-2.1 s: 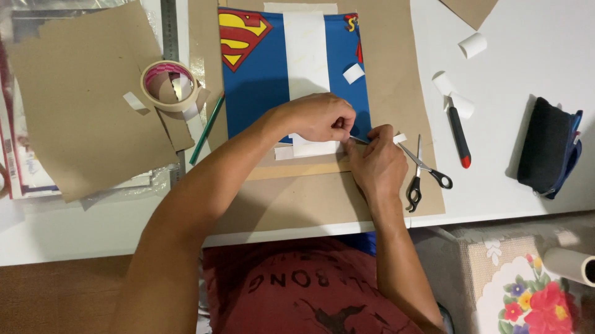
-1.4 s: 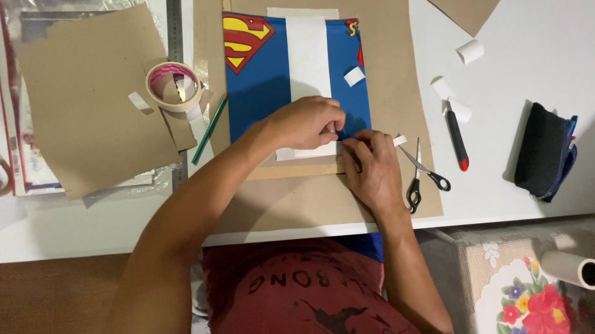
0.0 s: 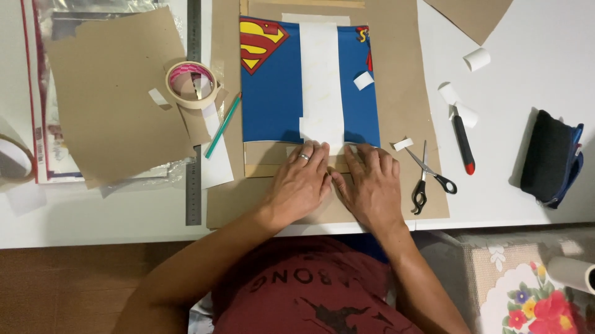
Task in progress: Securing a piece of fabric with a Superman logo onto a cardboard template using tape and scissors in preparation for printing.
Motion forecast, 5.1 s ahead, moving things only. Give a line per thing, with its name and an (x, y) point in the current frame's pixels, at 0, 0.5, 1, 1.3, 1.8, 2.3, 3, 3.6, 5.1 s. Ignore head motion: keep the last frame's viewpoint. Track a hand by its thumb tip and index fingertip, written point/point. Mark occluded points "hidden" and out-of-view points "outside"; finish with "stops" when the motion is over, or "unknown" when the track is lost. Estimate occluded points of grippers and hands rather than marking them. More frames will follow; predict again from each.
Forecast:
left hand: (329, 178)/(327, 149) (319, 135)/(326, 122) (347, 101)/(336, 65) (353, 57)/(333, 25) (357, 60)/(340, 24) (364, 69)/(338, 32) (369, 82)/(339, 40) (374, 108)/(347, 62) (342, 153)/(344, 130)
right hand: (331, 173)/(347, 150) (320, 160)/(324, 128) (323, 172)/(326, 143) (323, 171)/(328, 144) (303, 196)/(318, 146) (298, 198)/(325, 147) (315, 187)/(342, 153) (351, 148)/(351, 140) (350, 141)/(352, 141)

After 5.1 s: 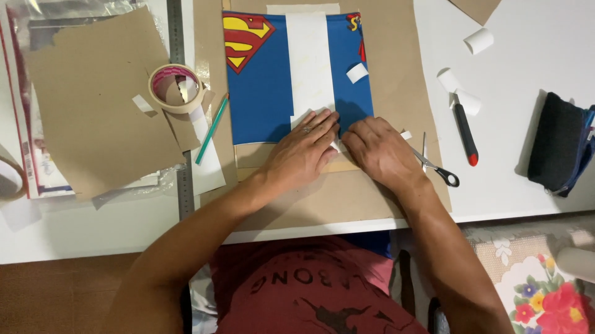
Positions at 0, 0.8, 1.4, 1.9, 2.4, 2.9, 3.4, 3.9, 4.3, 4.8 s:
left hand: (338, 152)/(339, 126) (337, 168)/(338, 134) (337, 181)/(336, 142) (334, 191)/(328, 150) (294, 189)/(284, 157) (262, 194)/(248, 175) (189, 161)/(200, 169) (166, 110)/(176, 104) (198, 118)/(192, 113) (292, 147)/(296, 136)
right hand: (345, 139)/(348, 138) (363, 153)/(366, 143) (335, 173)/(339, 146) (355, 164)/(366, 145) (341, 170)/(351, 161) (299, 203)/(304, 187) (334, 212)/(336, 200) (344, 192)/(348, 188) (367, 176)/(373, 171) (407, 150)/(420, 132)

